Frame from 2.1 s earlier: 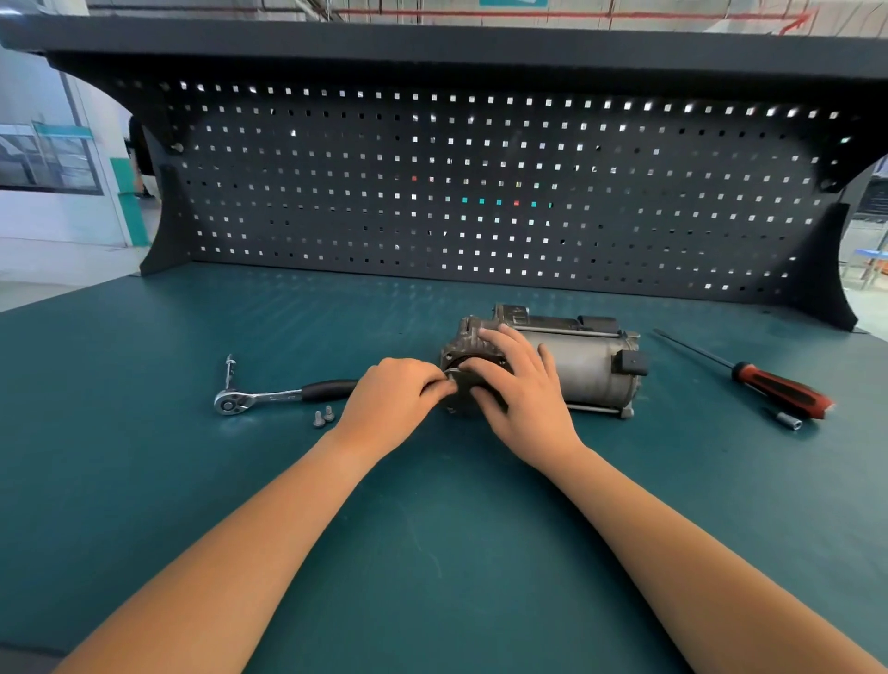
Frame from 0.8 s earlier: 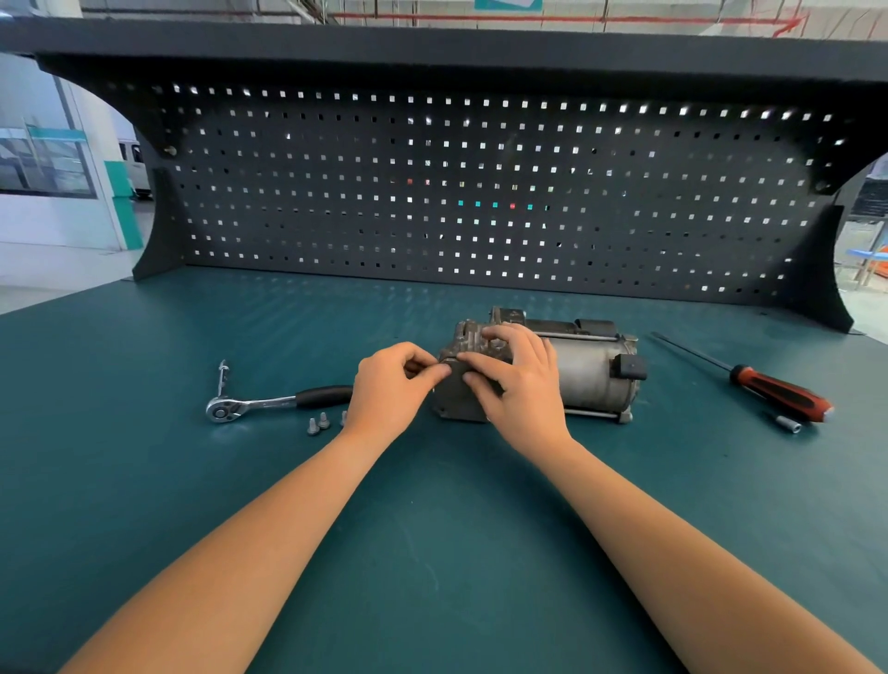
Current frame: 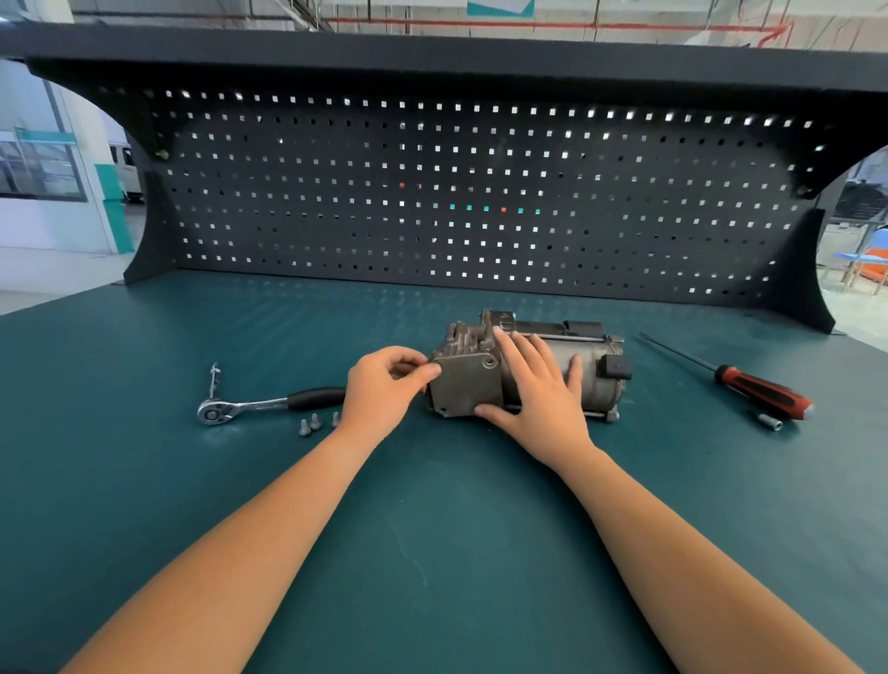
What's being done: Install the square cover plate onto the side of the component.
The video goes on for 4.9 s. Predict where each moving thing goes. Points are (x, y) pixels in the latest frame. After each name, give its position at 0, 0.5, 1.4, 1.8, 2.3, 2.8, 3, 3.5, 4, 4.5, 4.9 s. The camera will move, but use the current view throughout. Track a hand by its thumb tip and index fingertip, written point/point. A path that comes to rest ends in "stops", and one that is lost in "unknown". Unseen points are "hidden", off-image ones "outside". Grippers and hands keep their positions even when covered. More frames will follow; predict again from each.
square metal cover plate: (465, 385) (464, 387) (463, 387) (462, 387) (460, 388) (463, 388) (463, 388) (468, 375) (467, 370) (466, 372) (465, 363)
small silver bolt: (304, 428) (304, 428) (304, 428) (304, 427) (303, 427) (428, 383) (428, 385) (469, 387) (484, 392) (483, 386) (490, 373)
left hand: (436, 366)/(430, 366) (437, 365)/(428, 363) (435, 370)/(431, 368) (414, 360)/(413, 345) (313, 436)/(306, 427) (432, 386)/(430, 385) (424, 393)/(435, 388) (472, 379)/(468, 403) (485, 387)/(478, 410) (481, 384)/(485, 399) (492, 371)/(499, 387)
right hand: (473, 400)/(495, 320) (467, 404)/(479, 330) (464, 404)/(478, 331) (468, 401)/(479, 333) (468, 398)/(479, 332) (468, 399)/(481, 331) (468, 398)/(481, 332) (467, 398)/(482, 334) (481, 396)/(483, 335) (476, 396)/(483, 331) (481, 395)/(497, 325)

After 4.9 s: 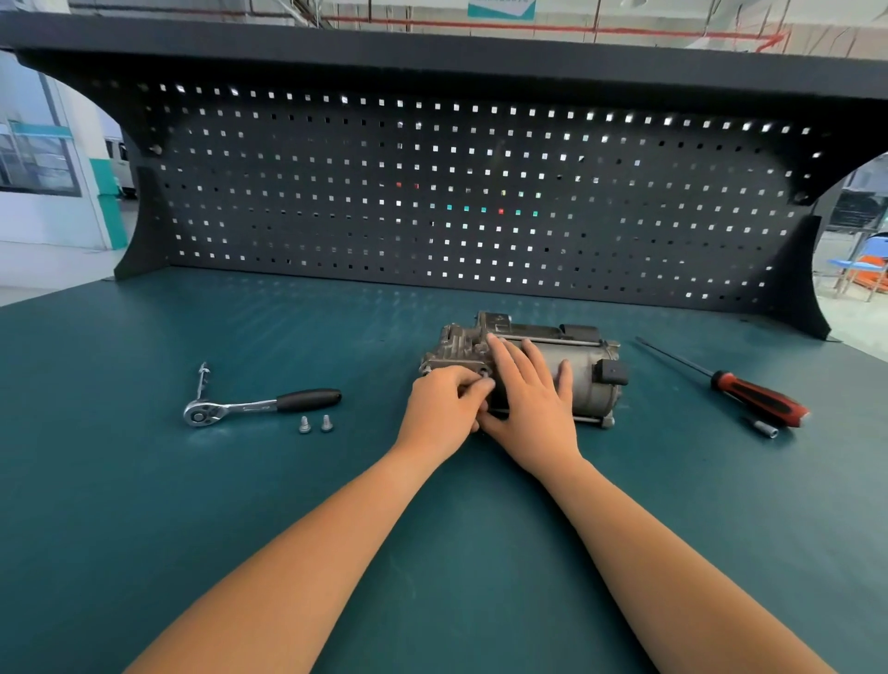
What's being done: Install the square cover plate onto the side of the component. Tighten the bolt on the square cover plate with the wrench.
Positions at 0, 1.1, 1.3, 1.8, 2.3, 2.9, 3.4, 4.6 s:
square metal cover plate: (459, 366) (480, 389) (470, 394) (455, 393) stops
left hand: (486, 375)/(493, 391) (488, 364)/(467, 378) (478, 348)/(459, 368) (427, 378)/(419, 371) (428, 364)/(421, 359) (430, 367)/(421, 366) (429, 364)/(423, 358) (281, 391)/(306, 371)
right hand: (475, 399)/(491, 328) (465, 395)/(490, 333) (464, 397)/(491, 333) (464, 397)/(491, 333) (467, 382)/(489, 333) (479, 371)/(487, 338) stops

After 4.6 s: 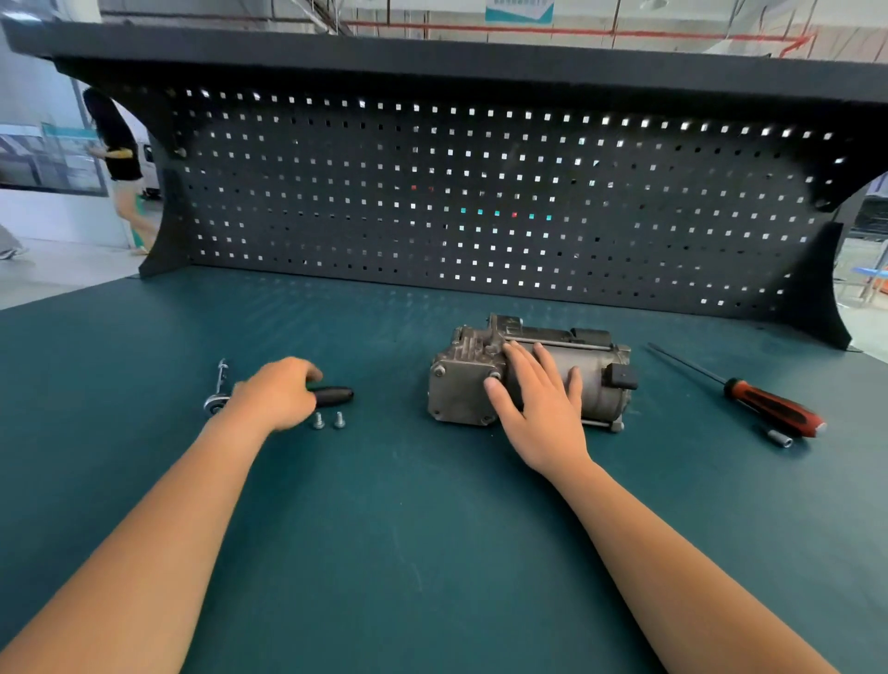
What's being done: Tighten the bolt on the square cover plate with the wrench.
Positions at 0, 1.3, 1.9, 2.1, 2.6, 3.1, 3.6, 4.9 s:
ratchet wrench with black handle: (277, 400) (282, 422) (302, 435) (302, 439) (317, 424) (400, 439) (362, 455) (464, 474)
left hand: (296, 387)/(321, 369) (301, 357)/(297, 409) (307, 372)/(305, 419) (304, 376)/(306, 422) (334, 369)/(337, 408) (423, 370)/(422, 402) (416, 461)/(429, 407) (441, 445)/(433, 425)
right hand: (489, 376)/(502, 339) (418, 387)/(402, 393) (424, 385)/(409, 389) (424, 384)/(409, 387) (423, 383)/(411, 400) (425, 385)/(420, 398) (428, 381)/(410, 398) (417, 378)/(413, 403)

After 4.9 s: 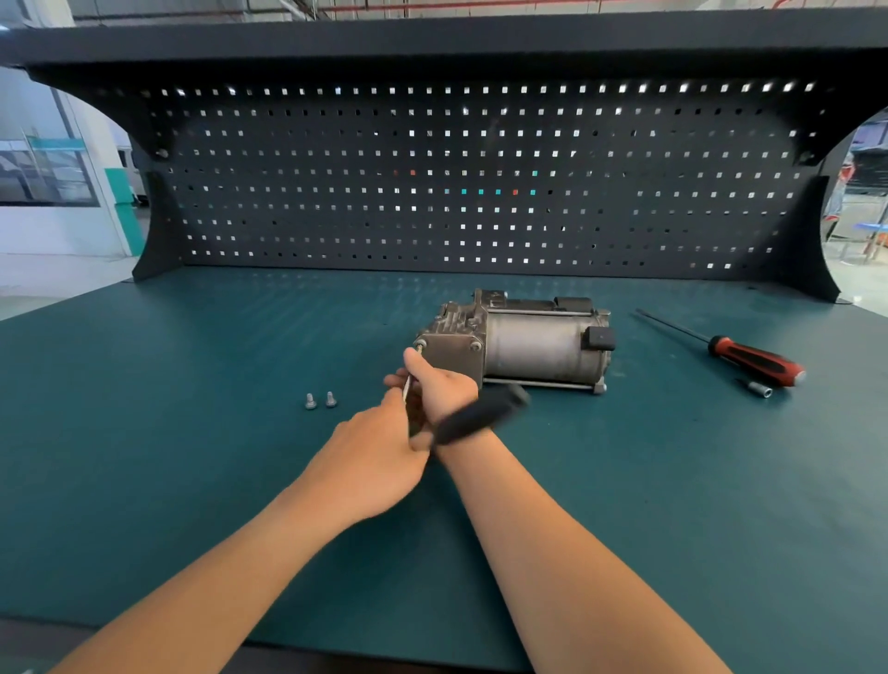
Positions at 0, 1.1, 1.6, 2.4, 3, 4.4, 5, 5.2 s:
ratchet wrench with black handle: (441, 434) (281, 398) (451, 456) (451, 473) (291, 440) (302, 390) (320, 391) (288, 440)
left hand: (424, 412)/(418, 396) (390, 411)/(408, 381) (417, 419)/(417, 363) (400, 425)/(403, 344) (386, 394)/(399, 395) (392, 406)/(400, 376) (418, 373)/(416, 362) (357, 384)/(387, 394)
right hand: (401, 354)/(398, 376) (400, 351)/(388, 372) (400, 355)/(398, 379) (408, 353)/(396, 373) (412, 352)/(394, 370) (409, 353)/(390, 376) (436, 361)/(410, 376) (436, 352)/(408, 370)

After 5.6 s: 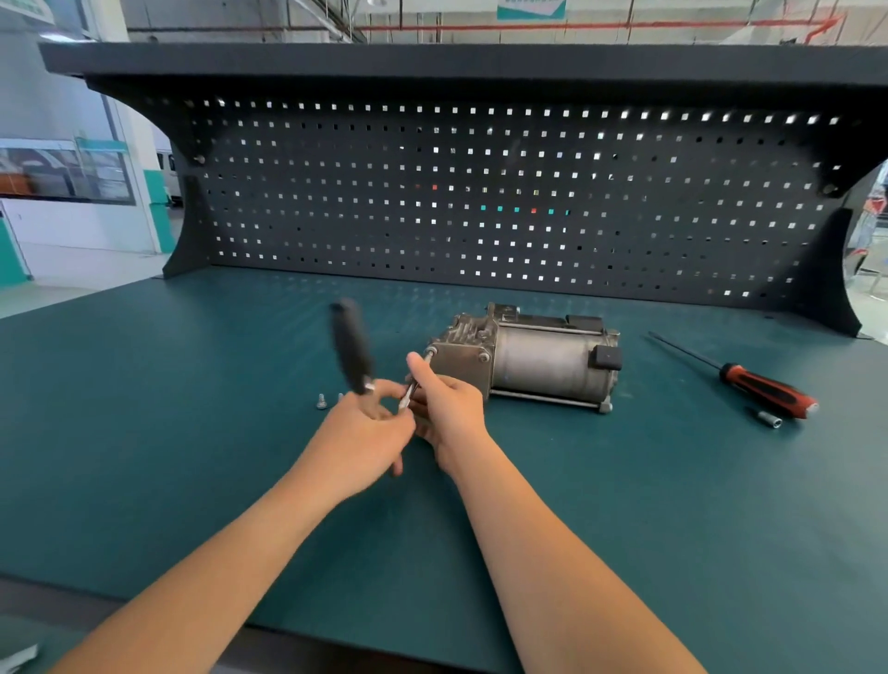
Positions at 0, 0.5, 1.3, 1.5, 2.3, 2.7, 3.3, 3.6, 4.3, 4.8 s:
ratchet wrench with black handle: (366, 392) (312, 393) (298, 440) (301, 442) (318, 367) (448, 450) (299, 391) (415, 421) (298, 410) (441, 474)
left hand: (396, 401)/(410, 392) (390, 380)/(416, 402) (400, 425)/(412, 421) (400, 422)/(407, 421) (404, 401)/(413, 406) (406, 423)/(407, 394) (395, 414)/(415, 403) (393, 414)/(404, 413) (399, 392)/(409, 387) (397, 430)/(410, 357)

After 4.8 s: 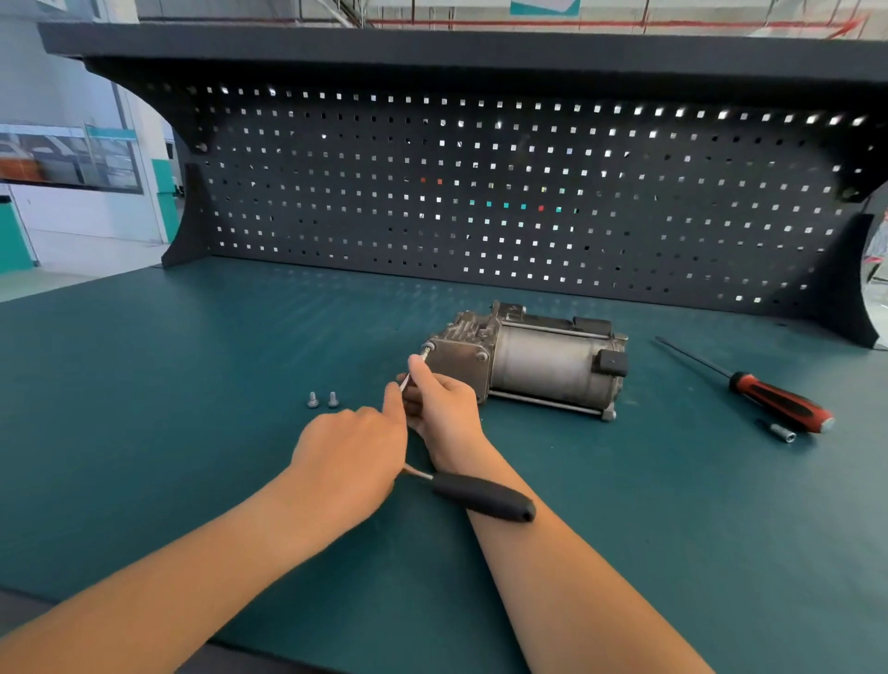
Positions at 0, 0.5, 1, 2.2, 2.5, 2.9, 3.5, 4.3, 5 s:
ratchet wrench with black handle: (434, 481) (275, 402) (432, 469) (350, 395) (288, 408) (429, 439) (291, 410) (297, 382) (281, 391)
left hand: (389, 432)/(405, 357) (368, 378)/(401, 393) (384, 418)/(414, 348) (409, 392)/(419, 422) (399, 406)/(415, 409) (393, 416)/(393, 400) (402, 413)/(401, 389) (400, 386)/(415, 395) (393, 387)/(406, 398)
right hand: (401, 360)/(394, 386) (407, 356)/(398, 370) (408, 359)/(402, 380) (405, 361)/(410, 388) (412, 359)/(399, 382) (406, 356)/(411, 398) (414, 357)/(400, 385) (407, 363)/(415, 392) (400, 352)/(396, 385)

